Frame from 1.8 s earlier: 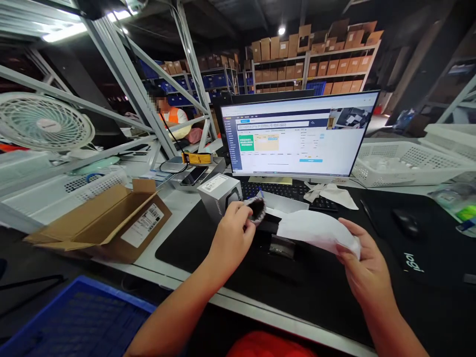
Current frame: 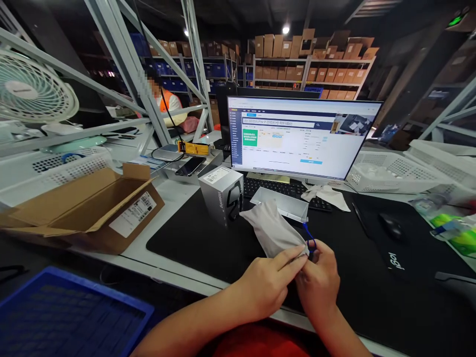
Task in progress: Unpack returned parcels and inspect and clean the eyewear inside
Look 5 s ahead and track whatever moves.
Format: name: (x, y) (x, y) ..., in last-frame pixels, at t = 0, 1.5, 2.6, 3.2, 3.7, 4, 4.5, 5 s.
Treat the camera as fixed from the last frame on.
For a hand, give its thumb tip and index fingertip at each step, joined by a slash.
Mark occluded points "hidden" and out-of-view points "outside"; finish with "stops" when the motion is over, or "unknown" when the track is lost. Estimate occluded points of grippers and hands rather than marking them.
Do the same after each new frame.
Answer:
grey drawstring pouch: (275, 230) (300, 242) (338, 218) (265, 250) (279, 246) (285, 244) (285, 244) hidden
black Wakening glasses case: (287, 246) (287, 246) (277, 253) (273, 262) (279, 257) (283, 255) (290, 256) (292, 256)
left hand: (279, 283)/(309, 258) (280, 289)/(269, 291) (262, 259)/(269, 254) (268, 274)/(271, 270) (265, 270)/(256, 252) (267, 269)/(264, 240) (275, 267)/(283, 222) (275, 265)/(285, 237)
right hand: (298, 256)/(293, 262) (375, 238)/(377, 241) (334, 228)/(334, 206) (279, 256)/(273, 251) (304, 270)/(294, 248) (313, 289)/(312, 256) (312, 277)/(307, 251) (319, 264)/(317, 272)

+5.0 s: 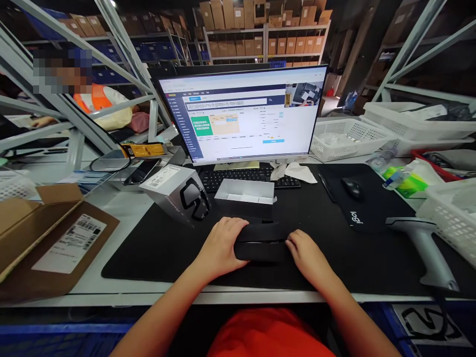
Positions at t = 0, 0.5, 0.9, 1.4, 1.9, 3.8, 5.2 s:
black Wakening glasses case: (261, 242) (251, 254) (237, 239) (237, 253) (246, 249) (343, 225) (334, 222)
silver inner box tray: (245, 191) (245, 191) (245, 191) (245, 191) (245, 191) (252, 236) (252, 242)
left hand: (245, 256)/(250, 227) (247, 259)/(252, 234) (217, 243)/(198, 224) (232, 280)/(236, 231) (241, 295)/(224, 223) (240, 257)/(241, 258) (269, 259)/(263, 240)
right hand: (289, 241)/(288, 250) (247, 245)/(259, 251) (256, 219)/(257, 236) (245, 243)/(250, 260) (263, 207)/(260, 220) (362, 230)/(374, 205) (367, 222)/(362, 205)

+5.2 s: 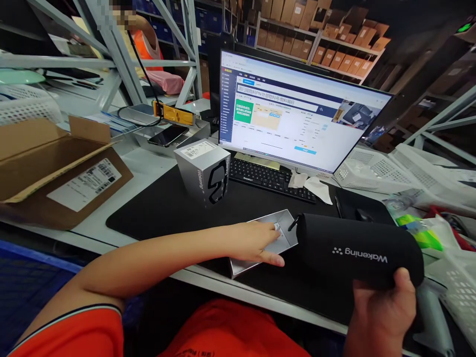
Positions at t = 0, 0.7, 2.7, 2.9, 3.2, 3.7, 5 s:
black Wakening glasses case: (358, 253) (267, 240) (290, 236) (285, 236) (280, 247) (281, 261) hidden
silver inner box tray: (264, 243) (262, 256) (284, 256) (285, 254) (292, 271) (287, 290) hidden
silver and red eyewear box sleeve: (204, 173) (204, 173) (216, 196) (208, 196) (203, 202) (211, 212) (231, 210)
left hand: (284, 267)/(276, 244) (242, 270)/(233, 219) (196, 185)/(194, 188) (191, 188)/(198, 185) (190, 192)/(199, 188) (194, 202)/(188, 201) (240, 249)/(233, 223)
right hand: (399, 267)/(394, 247) (299, 235)/(297, 232) (301, 265)/(326, 229) (298, 268)/(324, 230) (299, 283)/(311, 240) (296, 293)/(305, 244) (324, 257)/(344, 231)

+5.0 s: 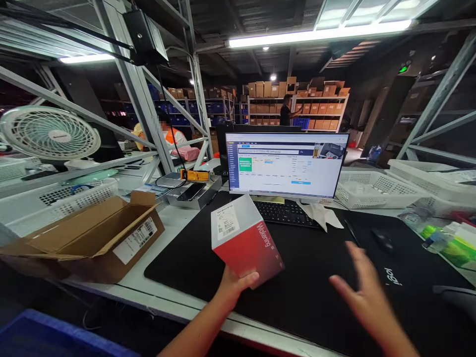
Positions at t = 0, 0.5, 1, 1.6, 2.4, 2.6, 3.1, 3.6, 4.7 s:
silver and red eyewear box sleeve: (245, 241) (241, 224) (244, 232) (243, 235) stops
grey handheld barcode scanner: (461, 298) (400, 279) (359, 265) (371, 249) (428, 278) (447, 287) stops
left hand: (256, 274)/(249, 254) (235, 241)/(215, 219) (233, 241)/(219, 223) (231, 244)/(219, 224) (233, 245)/(222, 224) stops

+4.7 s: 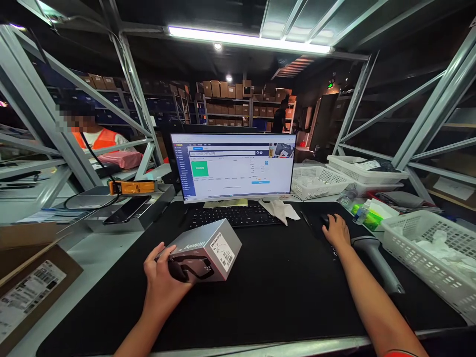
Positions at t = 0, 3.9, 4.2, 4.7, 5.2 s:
silver and red eyewear box sleeve: (205, 253) (279, 247) (275, 246) (269, 244) (269, 244)
left hand: (192, 269)/(175, 246) (179, 244)/(180, 238) (201, 216)/(198, 214) (208, 206)/(207, 203) (208, 203)/(208, 205)
right hand: (325, 225)/(328, 216) (279, 272)/(280, 257) unknown

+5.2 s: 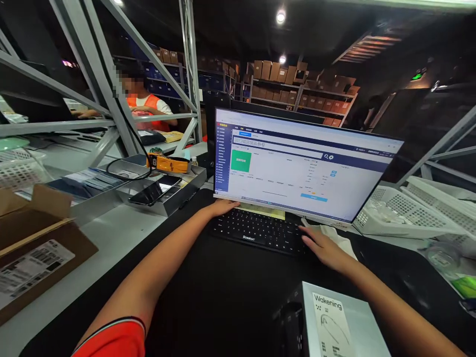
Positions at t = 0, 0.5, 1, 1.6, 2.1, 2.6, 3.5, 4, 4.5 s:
yellow sticker sheet: (263, 210) (263, 210) (263, 210) (263, 210) (260, 211) (259, 211) (254, 210) (268, 215) (304, 253)
left hand: (239, 202)/(238, 202) (236, 204)/(236, 207) (237, 203)/(238, 203) (248, 208)/(246, 211) (247, 203)/(240, 209) (245, 203)/(241, 209) (244, 215)/(240, 210) (248, 221)/(247, 208) (310, 241)/(308, 217)
right hand: (303, 238)/(297, 229) (273, 214)/(275, 213) (265, 217)/(265, 210) (253, 217)/(255, 207) (273, 213)/(276, 215) unknown

